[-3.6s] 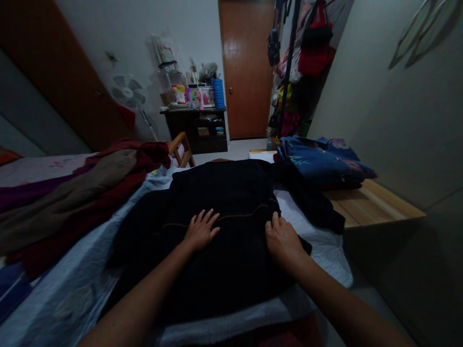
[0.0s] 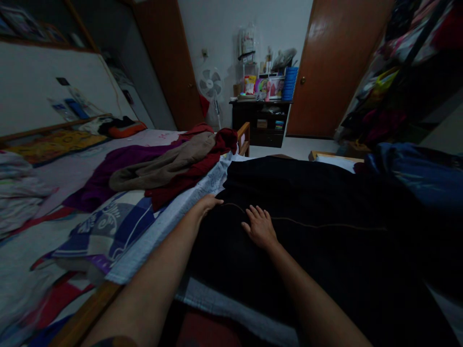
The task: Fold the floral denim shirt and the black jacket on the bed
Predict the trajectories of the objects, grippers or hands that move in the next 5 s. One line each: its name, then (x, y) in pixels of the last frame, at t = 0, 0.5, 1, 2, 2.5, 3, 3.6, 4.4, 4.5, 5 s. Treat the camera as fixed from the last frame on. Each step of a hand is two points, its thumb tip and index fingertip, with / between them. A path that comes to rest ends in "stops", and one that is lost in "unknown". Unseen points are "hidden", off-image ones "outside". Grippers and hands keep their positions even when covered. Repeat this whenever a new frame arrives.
black jacket: (297, 227) (284, 223) (287, 223) (287, 219) (290, 222) (289, 223) (293, 227) (293, 230) stops
right hand: (242, 223)/(245, 210) (350, 213)/(354, 206) (368, 216)/(372, 217) (372, 222)/(377, 227) (378, 244)/(377, 237) (354, 242)/(360, 223) (286, 255)/(285, 236) (299, 283)/(293, 283) (299, 288)/(296, 292) (292, 279)/(284, 261)

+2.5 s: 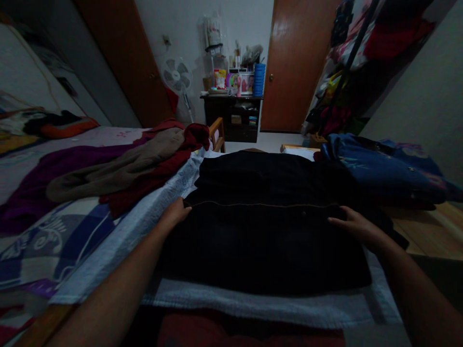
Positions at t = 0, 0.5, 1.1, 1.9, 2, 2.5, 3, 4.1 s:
left hand: (191, 207)/(185, 203) (207, 208)/(211, 196) (249, 273)/(256, 247) (244, 257)/(245, 262) (242, 260)/(247, 260) (242, 302)/(249, 280) (248, 312)/(253, 291) (232, 236)/(235, 222)
right hand: (328, 216)/(328, 211) (310, 217)/(314, 201) (259, 238)/(258, 222) (268, 259)/(264, 261) (268, 263)/(267, 268) (263, 257)/(257, 244) (248, 252)/(246, 231) (244, 206)/(247, 197)

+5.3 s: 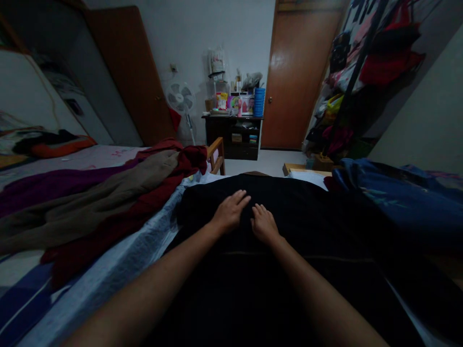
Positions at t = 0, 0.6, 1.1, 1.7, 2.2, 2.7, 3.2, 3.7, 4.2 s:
left hand: (237, 210)/(249, 198) (252, 218)/(250, 205) (240, 194)/(231, 189) stops
right hand: (252, 220)/(252, 208) (259, 203)/(263, 193) (261, 198)/(265, 190) (265, 189)/(264, 187) (278, 176)/(274, 179) (258, 186)/(254, 186) (273, 182)/(274, 181) (253, 180)/(252, 178) (253, 195)/(256, 190)

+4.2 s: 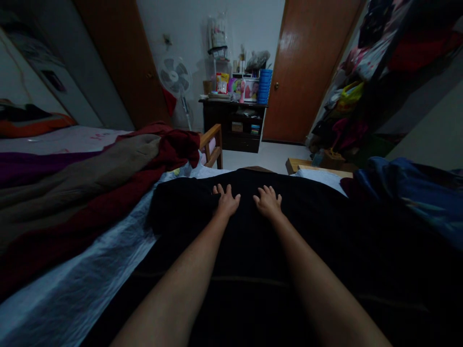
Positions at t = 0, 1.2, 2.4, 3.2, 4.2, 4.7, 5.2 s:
black jacket: (253, 271) (252, 271) (261, 288) (263, 293) (265, 313) (266, 310) (283, 325)
left hand: (238, 195)/(229, 186) (240, 192)/(235, 184) (249, 272)/(243, 243) (254, 332)/(253, 285) outside (264, 339)/(265, 297) outside
right hand: (255, 196)/(258, 189) (254, 197)/(259, 190) (255, 264)/(257, 241) (273, 300)/(283, 267) outside/(290, 306) outside outside

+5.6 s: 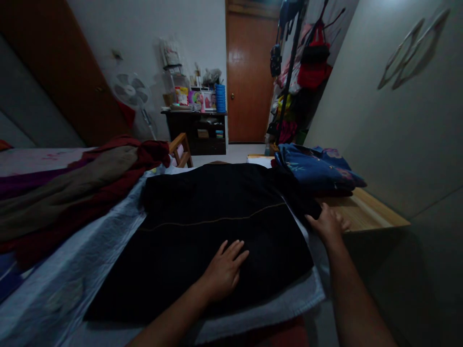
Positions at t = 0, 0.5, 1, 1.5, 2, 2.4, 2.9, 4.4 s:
black jacket: (224, 221) (225, 221) (219, 222) (219, 222) (210, 226) (202, 226) (202, 224) (200, 228)
left hand: (235, 272)/(250, 253) (257, 249)/(261, 237) (257, 210)/(257, 201) (228, 177)/(235, 171) (181, 195)/(184, 187) (231, 213)/(231, 217) unknown
right hand: (309, 215)/(321, 206) (294, 198)/(293, 192) (286, 221)/(288, 214) (285, 225)/(285, 220) (264, 246)/(256, 223) (236, 268)/(229, 242) (250, 253)/(245, 246) (271, 284)/(269, 257)

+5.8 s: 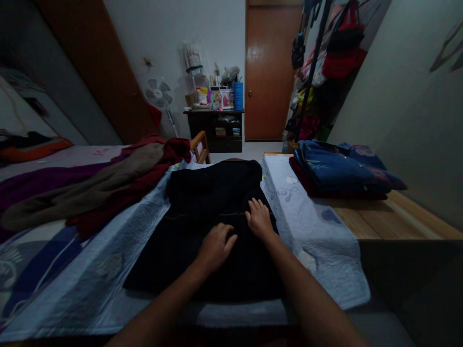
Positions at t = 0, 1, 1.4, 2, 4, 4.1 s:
black jacket: (213, 219) (214, 220) (215, 217) (215, 215) (226, 213) (226, 213)
right hand: (248, 213)/(249, 202) (251, 198)/(250, 201) (254, 184)/(253, 176) (244, 185)/(250, 181) (248, 188)/(250, 182) (247, 189)/(250, 183)

